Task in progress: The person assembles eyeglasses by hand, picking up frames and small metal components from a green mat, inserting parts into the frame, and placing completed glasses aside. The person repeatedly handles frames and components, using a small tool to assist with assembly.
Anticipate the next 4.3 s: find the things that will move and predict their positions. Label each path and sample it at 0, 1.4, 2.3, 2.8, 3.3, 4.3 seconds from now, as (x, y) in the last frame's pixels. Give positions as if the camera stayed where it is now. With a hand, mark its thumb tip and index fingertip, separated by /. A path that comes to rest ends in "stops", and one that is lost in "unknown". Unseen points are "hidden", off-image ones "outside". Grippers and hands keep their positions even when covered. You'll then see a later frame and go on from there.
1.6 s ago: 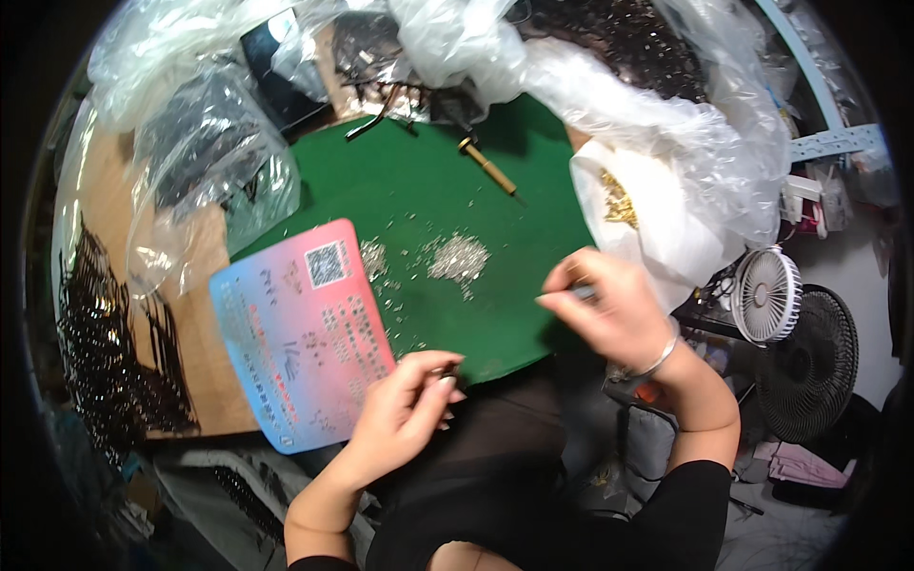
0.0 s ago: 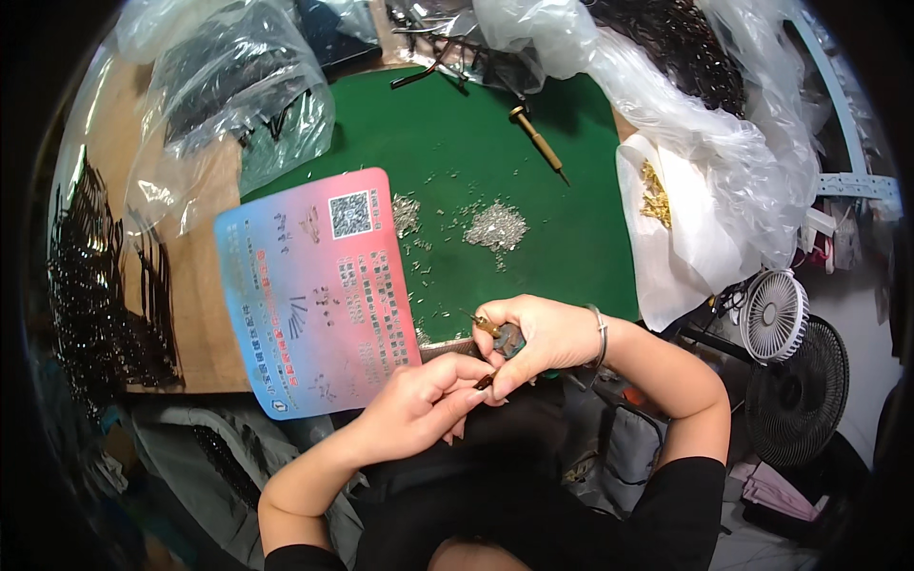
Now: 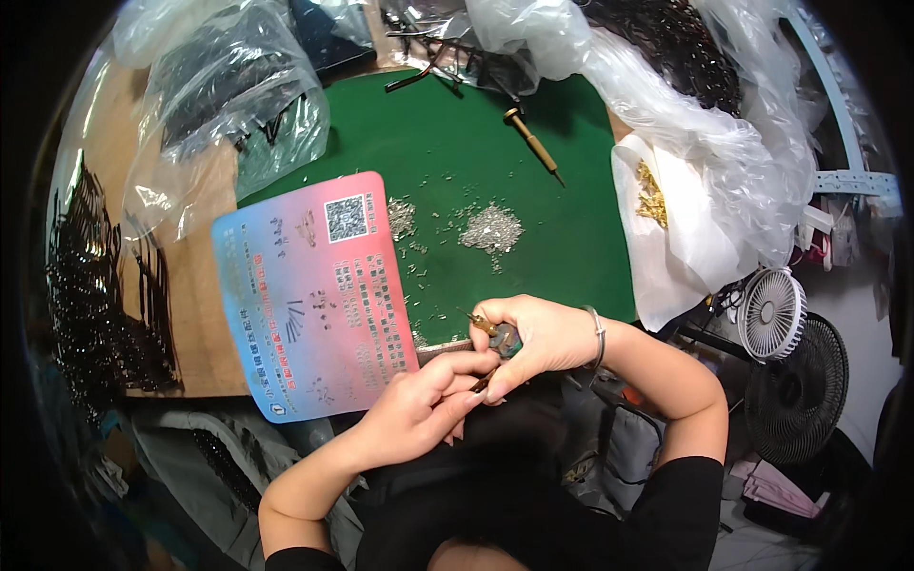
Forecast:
brass screwdriver with blue-gray padded end: (497, 335) hidden (451, 337) (447, 344) (518, 277) (639, 163)
dark brown temple arm: (478, 385) (426, 336) (427, 326) (429, 323) hidden hidden
left hand: (473, 395)/(490, 370) (431, 342)/(433, 320) (425, 333)/(425, 309) (426, 333)/(428, 310) (438, 91)/(427, 75) (434, 301)/(443, 290)
right hand: (486, 399)/(483, 352) (511, 320)/(491, 289) (458, 348)/(439, 333) (458, 353)/(443, 328) (516, 296)/(511, 260) (637, 177)/(647, 176)

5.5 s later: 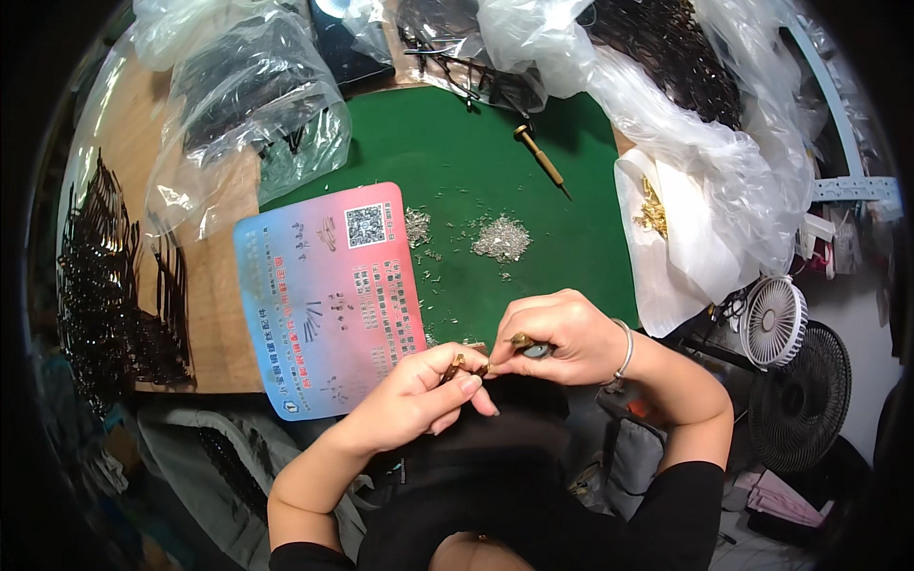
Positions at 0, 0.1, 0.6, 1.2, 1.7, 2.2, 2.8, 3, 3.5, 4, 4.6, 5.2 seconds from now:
brass screwdriver with blue-gray padded end: (530, 345) (520, 366) (512, 334) (543, 296) (540, 305) (475, 333) (455, 333) (451, 343) (526, 286) (634, 65) (628, 153) (612, 262)
dark brown temple arm: hidden hidden hidden hidden hidden hidden hidden hidden hidden (353, 341) (370, 404) (360, 377)
dark brown temple arm: (454, 368) (456, 376) (460, 377) (439, 327) (435, 329) (438, 333) (432, 329) (427, 330) (412, 294) (378, 316) (334, 289) (311, 323)
dark brown eyeglass frame front: hidden hidden hidden hidden hidden hidden hidden hidden hidden hidden (608, 139) (563, 204)
left hand: (476, 379)/(491, 373) (476, 388)/(489, 391) (467, 381)/(488, 356) (436, 326)/(448, 303) (437, 338)/(442, 314) (436, 336)/(440, 304) (431, 334)/(437, 303) (428, 335)/(434, 301) (419, 297)/(437, 273) (362, 346)/(376, 275) (376, 300)/(377, 296) (377, 314)/(375, 307)
right hand: (500, 373)/(505, 359) (500, 387)/(498, 377) (490, 375)/(500, 324) (527, 313)/(515, 278) (521, 324)/(502, 292) (477, 356)/(460, 331) (463, 348)/(452, 330) (460, 351)/(451, 330) (525, 306)/(523, 278) (637, 73)/(638, 68) (609, 152)/(627, 152) (602, 263)/(595, 244)

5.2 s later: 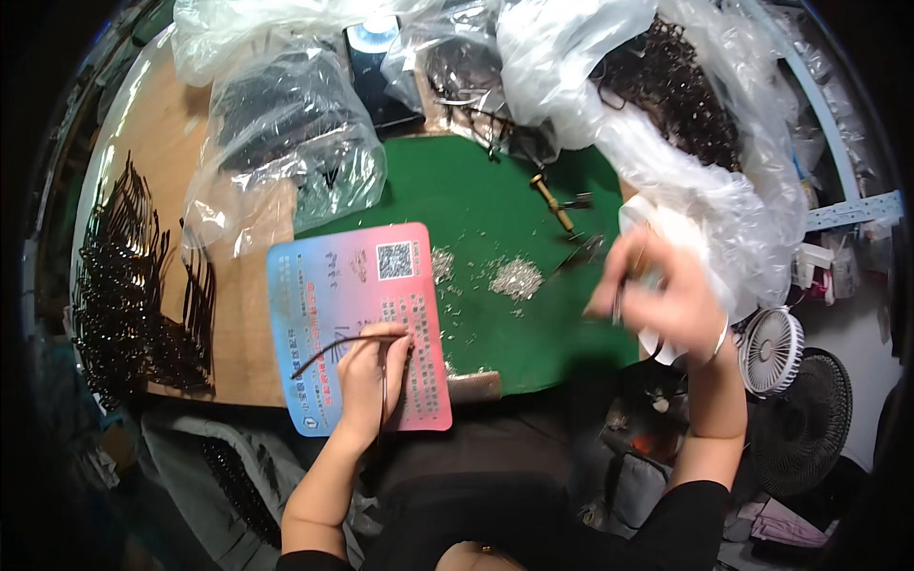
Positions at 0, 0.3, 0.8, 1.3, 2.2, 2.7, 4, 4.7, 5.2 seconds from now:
brass screwdriver with blue-gray padded end: (620, 297) (462, 433) (500, 356) (510, 339) (485, 350) (475, 346) (517, 328) (505, 329) (515, 345)
dark brown temple arm: (383, 397) (387, 400) (407, 384) (408, 393) (404, 390) (400, 385) (319, 371) (372, 490) (386, 464)
dark brown temple arm: (340, 343) (340, 357) (360, 373) (377, 387) (362, 367) (353, 357) (374, 279) (363, 274) (329, 255)
dark brown eyeglass frame front: (578, 246) (442, 402) (443, 405) (434, 405) (430, 407) (428, 407) (412, 344) (413, 334) (413, 318)
left hand: (403, 339)/(401, 333) (397, 336)/(395, 329) (415, 344)/(413, 336) (417, 349)/(422, 338) (418, 342)/(425, 335) (416, 342)/(423, 334) (381, 343)/(377, 335) (434, 415)/(431, 406) (438, 395)/(434, 388)
right hand: (610, 298)/(605, 281) (473, 435)/(467, 427) (495, 377)/(495, 350) (504, 357)/(482, 327) (472, 373)/(443, 345) (464, 373)/(439, 346) (502, 354)/(484, 319) (497, 345)/(474, 313) (504, 367)/(481, 334)

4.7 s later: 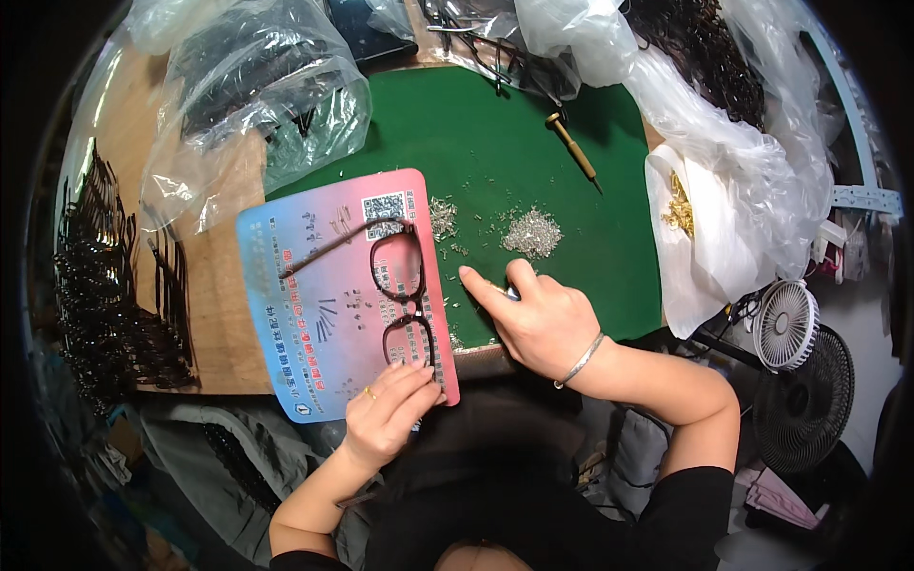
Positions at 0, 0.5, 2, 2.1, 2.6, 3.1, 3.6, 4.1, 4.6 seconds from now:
brass screwdriver with blue-gray padded end: (511, 293) (524, 312) (481, 347) (496, 340) (493, 324) (504, 319) (667, 188) (670, 206) (560, 334)
dark brown temple arm: (374, 478) (392, 448) (387, 436) (391, 428) hidden hidden hidden (199, 311) (199, 311)
dark brown temple arm: (343, 238) (303, 220) (329, 202) (341, 198) (279, 251) (293, 279) stops
dark brown eyeglass frame front: (406, 303) (402, 286) (408, 283) (411, 285) (331, 332) (256, 378) stops
dark brown temple arm: hidden hidden hidden hidden hidden (308, 139) (284, 253) (449, 354) (502, 372)
left hand: (435, 394)/(431, 385) (438, 370)/(434, 365) (441, 364)/(430, 360) (438, 363)/(428, 361) (299, 316)/(285, 289) (300, 152)/(308, 135) (294, 259)/(302, 207) (446, 361)/(457, 327) (495, 386)/(510, 355)
right hand: (503, 311)/(476, 276) (511, 336)/(484, 300) (483, 364)/(462, 342) (488, 367)/(466, 337) (500, 348)/(487, 313) (510, 343)/(499, 313) (660, 214)/(664, 212) (664, 222)/(664, 212) (530, 358)/(527, 346)

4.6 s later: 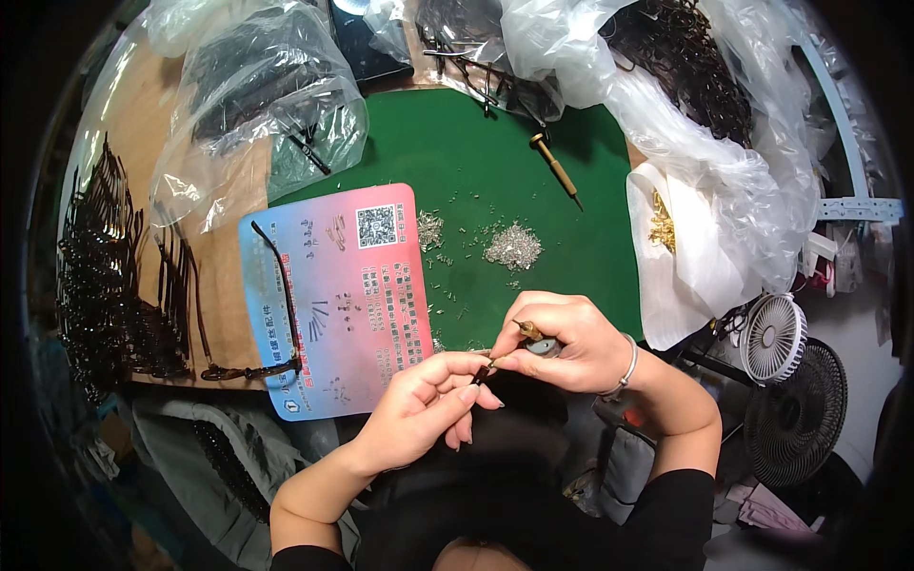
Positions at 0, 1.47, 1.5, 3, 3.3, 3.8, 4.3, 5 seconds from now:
brass screwdriver with blue-gray padded end: (537, 340) (552, 300) (551, 301) (468, 342) (467, 340) (519, 312) (514, 314) (651, 214)
dark brown temple arm: (481, 375) (444, 332) (444, 333) (441, 331) (442, 328) (504, 138) hidden hidden
dark brown temple arm: hidden hidden hidden hidden hidden hidden (451, 121) (434, 344)
left hand: (474, 387)/(490, 360) (439, 344)/(451, 312) (439, 344)/(451, 313) (437, 337)/(444, 312) (436, 335)/(443, 310) (482, 149)/(496, 125) (426, 135)/(431, 116) (444, 338)/(447, 332)
right hand: (508, 361)/(505, 350) (536, 319)/(523, 278) (536, 319)/(522, 278) (471, 354)/(451, 333) (469, 352)/(453, 331) (514, 331)/(510, 296) (512, 334)/(508, 303) (651, 224)/(660, 218)

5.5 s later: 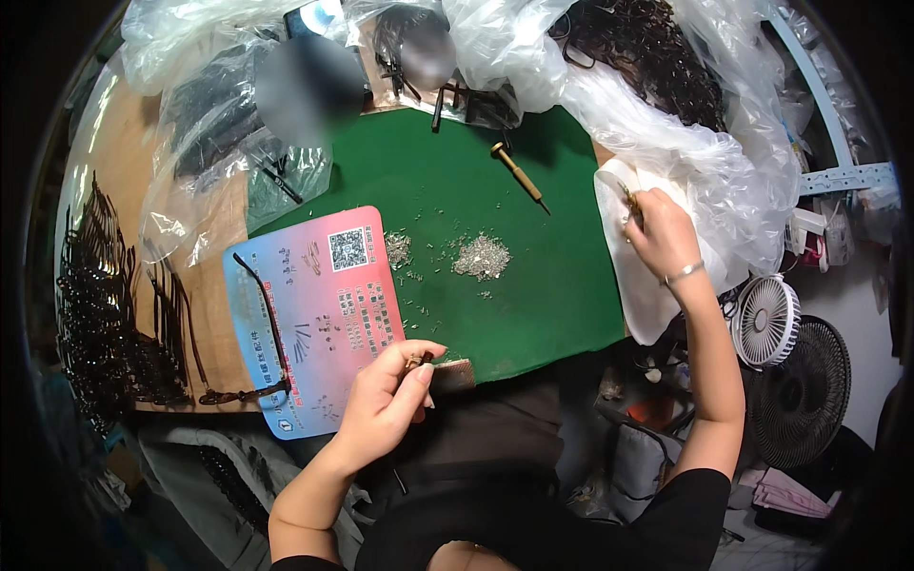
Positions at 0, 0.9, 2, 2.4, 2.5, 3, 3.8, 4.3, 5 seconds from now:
brass screwdriver with blue-gray padded end: (633, 208) (495, 324) (534, 313) (530, 314) (522, 316) (454, 356) hidden hidden (605, 294)
dark brown temple arm: hidden hidden hidden hidden hidden hidden hidden (342, 441) (348, 398)
dark brown temple arm: (418, 361) (453, 375) (419, 351) (416, 356) (416, 352) (427, 357) (417, 343) (369, 392) (297, 324)
left hand: (430, 371)/(443, 354) (462, 378)/(475, 358) (417, 358)/(425, 329) (419, 359)/(425, 333) (422, 358)/(427, 332) (423, 354)/(428, 323) (410, 347)/(412, 309) (334, 346)/(348, 317) (350, 332)/(349, 325)
right hand: (628, 220)/(629, 211) (463, 352)/(471, 355) (520, 332)/(501, 298) (519, 333)/(496, 297) (506, 346)/(486, 316) (456, 367)/(444, 342) (459, 375)/(444, 344) (559, 114)/(565, 113) (567, 306)/(560, 287)

